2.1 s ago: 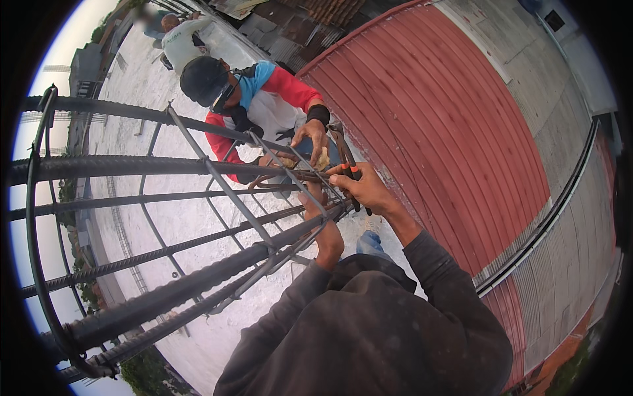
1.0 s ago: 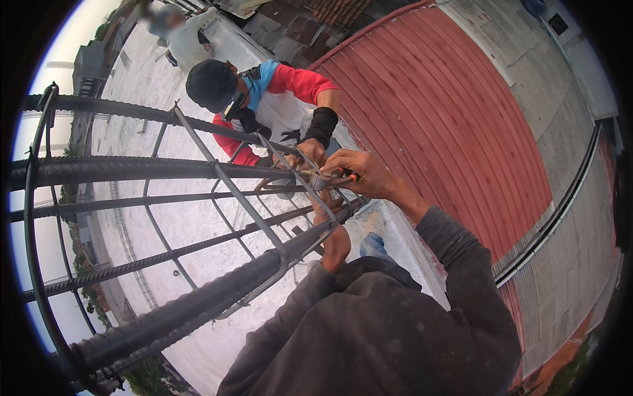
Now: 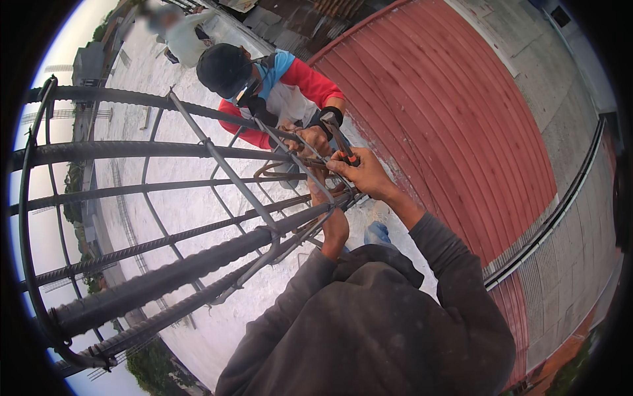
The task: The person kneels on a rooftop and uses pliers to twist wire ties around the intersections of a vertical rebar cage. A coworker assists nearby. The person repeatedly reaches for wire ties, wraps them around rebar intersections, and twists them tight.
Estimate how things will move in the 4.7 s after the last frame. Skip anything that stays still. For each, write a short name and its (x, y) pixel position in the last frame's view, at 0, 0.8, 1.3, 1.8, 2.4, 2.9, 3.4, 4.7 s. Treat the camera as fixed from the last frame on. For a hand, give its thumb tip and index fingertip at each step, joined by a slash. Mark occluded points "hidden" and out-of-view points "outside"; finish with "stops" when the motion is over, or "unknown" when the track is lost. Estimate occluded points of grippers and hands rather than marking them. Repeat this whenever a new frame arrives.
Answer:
black pliers with orange bands: (345, 150) (382, 161) hidden (437, 161) (368, 146) (361, 146) (359, 151) (364, 152)
left hand: (315, 189)/(314, 171) (315, 192)/(309, 166) (316, 178)/(312, 160) (320, 178)/(314, 160) (316, 187)/(316, 165) (320, 186)/(319, 168) (322, 188)/(318, 172) (325, 192)/(332, 190)
right hand: (329, 165)/(331, 168) (385, 176)/(375, 147) unknown

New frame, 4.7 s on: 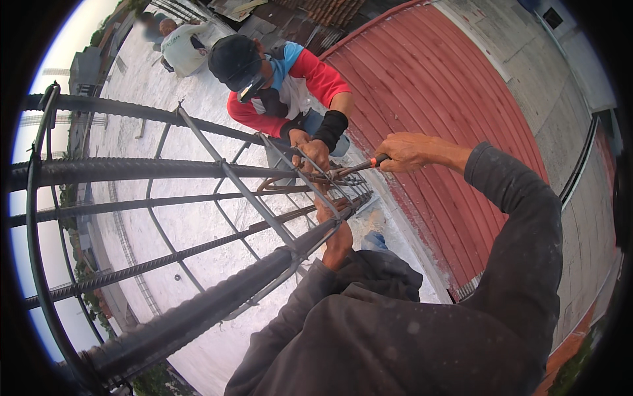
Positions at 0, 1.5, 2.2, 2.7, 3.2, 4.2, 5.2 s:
left hand: (327, 204)/(333, 202) (328, 211)/(318, 201) (321, 203)/(314, 184) (328, 199)/(317, 186) (330, 205)/(332, 199) (330, 204)/(332, 194) (333, 217)/(332, 216)
right hand: (386, 167)/(394, 166) (387, 168)/(389, 156) (400, 174)/(392, 159) (393, 157)/(381, 142) (386, 165)/(394, 160) (380, 144)/(372, 131) (394, 168)/(404, 158)

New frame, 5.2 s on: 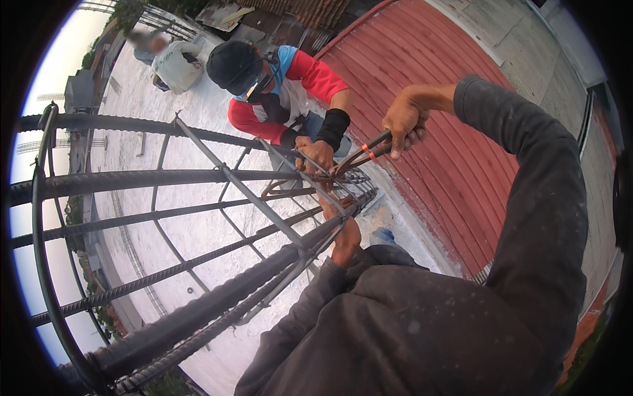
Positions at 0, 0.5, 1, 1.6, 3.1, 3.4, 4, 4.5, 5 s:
left hand: (340, 217)/(339, 215) (341, 207)/(341, 201) (338, 206)/(335, 196) (335, 200)/(327, 185) (327, 190)/(314, 175) (326, 191)/(321, 174) (331, 184)/(322, 171) (337, 184)/(334, 172) (338, 191)/(327, 173)
right hand: (395, 161)/(404, 151) (411, 156)/(408, 146) (381, 139)/(371, 125) (396, 158)/(398, 143) (368, 158)/(386, 147) (371, 158)/(390, 147) (372, 156)/(393, 143) (385, 154)/(403, 143) (398, 160)/(400, 141)

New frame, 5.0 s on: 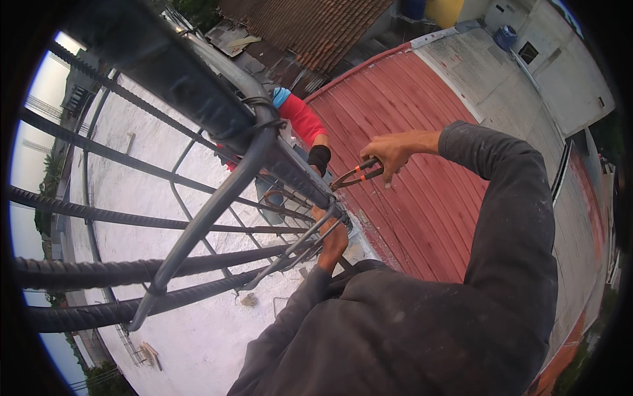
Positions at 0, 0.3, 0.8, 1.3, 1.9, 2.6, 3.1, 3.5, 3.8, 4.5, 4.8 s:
black pliers with orange bands: (358, 174) (358, 177) (357, 173) (356, 172) (366, 176) (363, 195) (396, 224) hidden hidden hidden hidden
left hand: (329, 207)/(319, 193) (327, 207)/(328, 202) (316, 206)/(310, 191) (312, 202)/(310, 190) (309, 201)/(305, 187) (310, 199)/(304, 186) (311, 199)/(309, 187) (369, 247)/(343, 215) (387, 306)/(386, 280) (275, 258)/(279, 241) (214, 234)/(233, 216)
right hand: (383, 185)/(386, 170) (387, 185)/(388, 176) (365, 180)/(377, 173) (363, 166)/(361, 155) (364, 184)/(373, 182) (353, 205)/(365, 213) (387, 226)/(384, 233) (385, 307)/(389, 311) (381, 304)/(385, 308) (337, 286)/(345, 286) (329, 285)/(338, 285)

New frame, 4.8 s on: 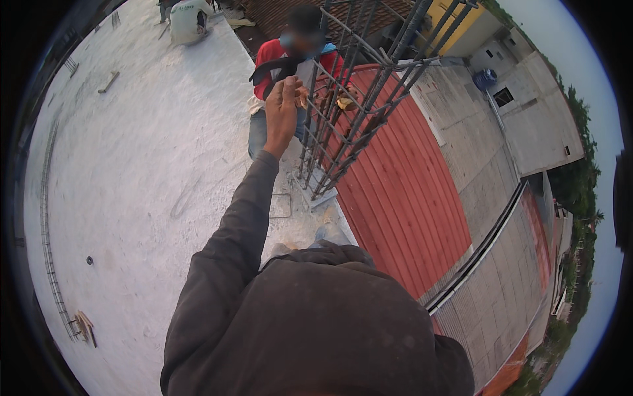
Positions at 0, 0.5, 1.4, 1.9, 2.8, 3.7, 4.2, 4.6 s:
black pliers with orange bands: hidden hidden (375, 255) (363, 262) (285, 233) stops
thin tie wire strands: hidden hidden hidden hidden hidden (246, 217) (262, 219) (255, 219)
left hand: (291, 79)/(301, 82) (311, 65)/(326, 75) (291, 123)/(296, 121) (289, 273)/(281, 272) (238, 193)/(232, 189) (274, 223)/(273, 220) (300, 244)/(300, 239) (261, 217)/(258, 214)
right hand: (345, 197)/(348, 204) (343, 203)/(347, 209) (363, 256)/(365, 261) (363, 274)/(367, 272) (293, 236)/(287, 228) (274, 197)/(267, 212) (269, 225)/(271, 224) (264, 225)/(268, 227)

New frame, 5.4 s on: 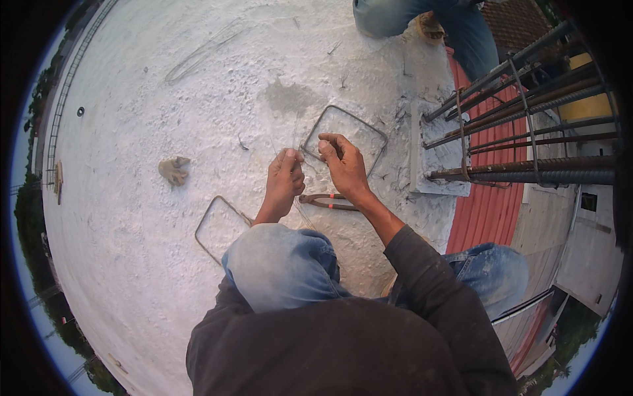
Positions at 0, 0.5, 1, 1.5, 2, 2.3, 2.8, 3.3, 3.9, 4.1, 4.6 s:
thin tie wire strands: (296, 153) (172, 234) hidden hidden hidden hidden hidden (373, 206) (479, 174) (583, 183) (566, 176)
left hand: (284, 147)/(293, 158) (229, 189)/(223, 193) (241, 194)/(235, 195) (247, 195)/(227, 191) (234, 201)/(229, 200) (229, 196)/(229, 197) (237, 181)/(233, 185) (368, 60)/(314, 82) outside/(476, 76) unknown
right hand: (323, 145)/(322, 141) (381, 240)/(381, 225) (405, 268)/(396, 242) (412, 242)/(406, 219) (412, 236)/(407, 213) (413, 233)/(409, 212) (407, 235)/(400, 210) (346, 138)/(362, 98) (464, 161)/(443, 87) (575, 230)/(577, 161) (588, 162)/(583, 141)

